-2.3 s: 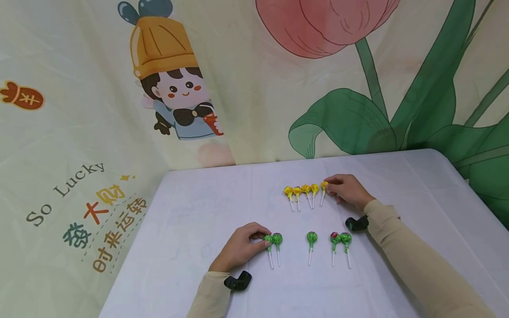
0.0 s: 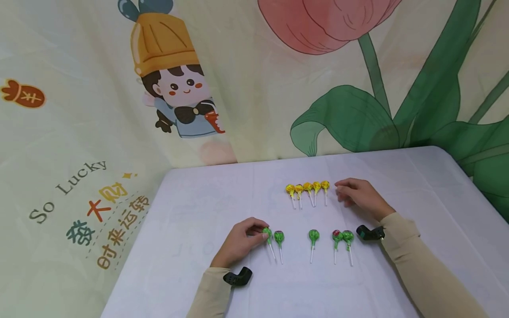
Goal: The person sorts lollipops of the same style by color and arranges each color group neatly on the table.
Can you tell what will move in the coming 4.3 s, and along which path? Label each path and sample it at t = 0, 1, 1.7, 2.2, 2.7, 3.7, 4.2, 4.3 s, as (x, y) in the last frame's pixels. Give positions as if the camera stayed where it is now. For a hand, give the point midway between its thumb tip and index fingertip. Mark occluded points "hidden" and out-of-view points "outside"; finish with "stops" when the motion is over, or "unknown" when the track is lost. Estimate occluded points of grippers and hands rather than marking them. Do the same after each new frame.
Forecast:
green lollipop: (267, 235) (269, 228) (278, 219) (285, 216) (288, 215) (293, 214) stops
left hand: (255, 229) (256, 221) (264, 212) (272, 210) (275, 209) stops
right hand: (321, 186) (331, 205) (336, 217) (335, 221) (335, 226) (334, 230) stops

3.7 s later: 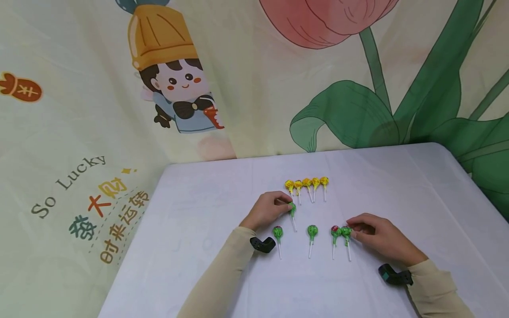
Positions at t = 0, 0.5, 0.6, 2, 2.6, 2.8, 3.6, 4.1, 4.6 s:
left hand: (279, 204) (278, 205) (278, 206) (279, 204) (278, 203) (278, 203) (270, 207) (264, 213) (261, 221)

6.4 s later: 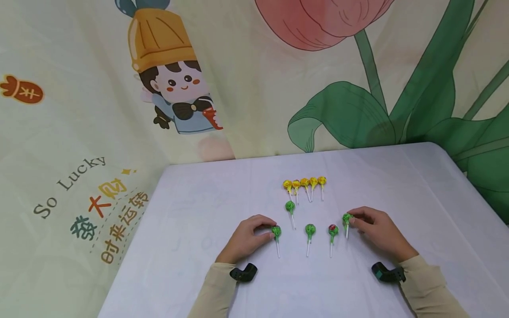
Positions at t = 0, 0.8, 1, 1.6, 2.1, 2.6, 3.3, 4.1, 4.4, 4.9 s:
green lollipop: (347, 221) (347, 219) (345, 218) (337, 213) (326, 204) (316, 205) (309, 201) (302, 204) stops
right hand: (332, 216) (331, 215) (330, 213) (321, 207) (311, 200) (301, 201) (294, 196) (288, 200) stops

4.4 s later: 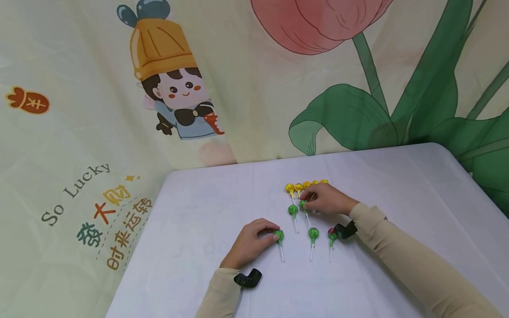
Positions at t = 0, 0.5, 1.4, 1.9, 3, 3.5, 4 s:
right hand: (288, 203) (289, 205) (287, 205) (290, 204) (287, 205) (291, 202) (303, 202)

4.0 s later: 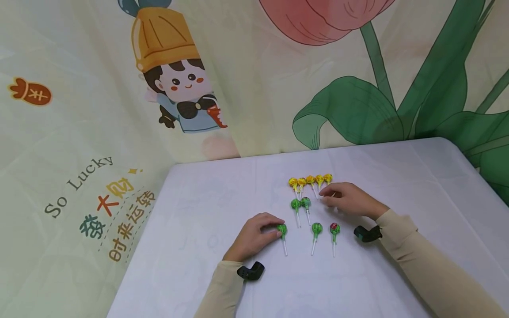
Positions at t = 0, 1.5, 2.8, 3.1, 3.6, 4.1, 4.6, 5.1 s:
green lollipop: (282, 231) (282, 231) (282, 232) (282, 231) (281, 230) (280, 225) (280, 218) (286, 213)
left hand: (269, 226) (269, 227) (269, 228) (269, 227) (269, 226) (267, 220) (268, 213) (275, 209)
right hand: (306, 198) (322, 217) (320, 226) stops

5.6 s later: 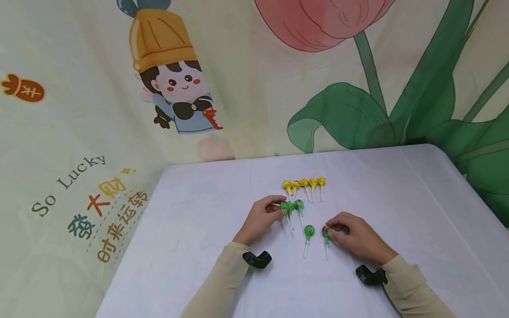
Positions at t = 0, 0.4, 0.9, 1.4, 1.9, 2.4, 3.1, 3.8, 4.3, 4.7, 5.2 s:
green lollipop: (285, 208) (291, 203) (298, 200) (303, 198) (306, 197) (309, 200) (309, 202) stops
left hand: (273, 204) (279, 200) (286, 196) (291, 195) (294, 194) (297, 196) (297, 199) (298, 201) (297, 200) (294, 196) (289, 196)

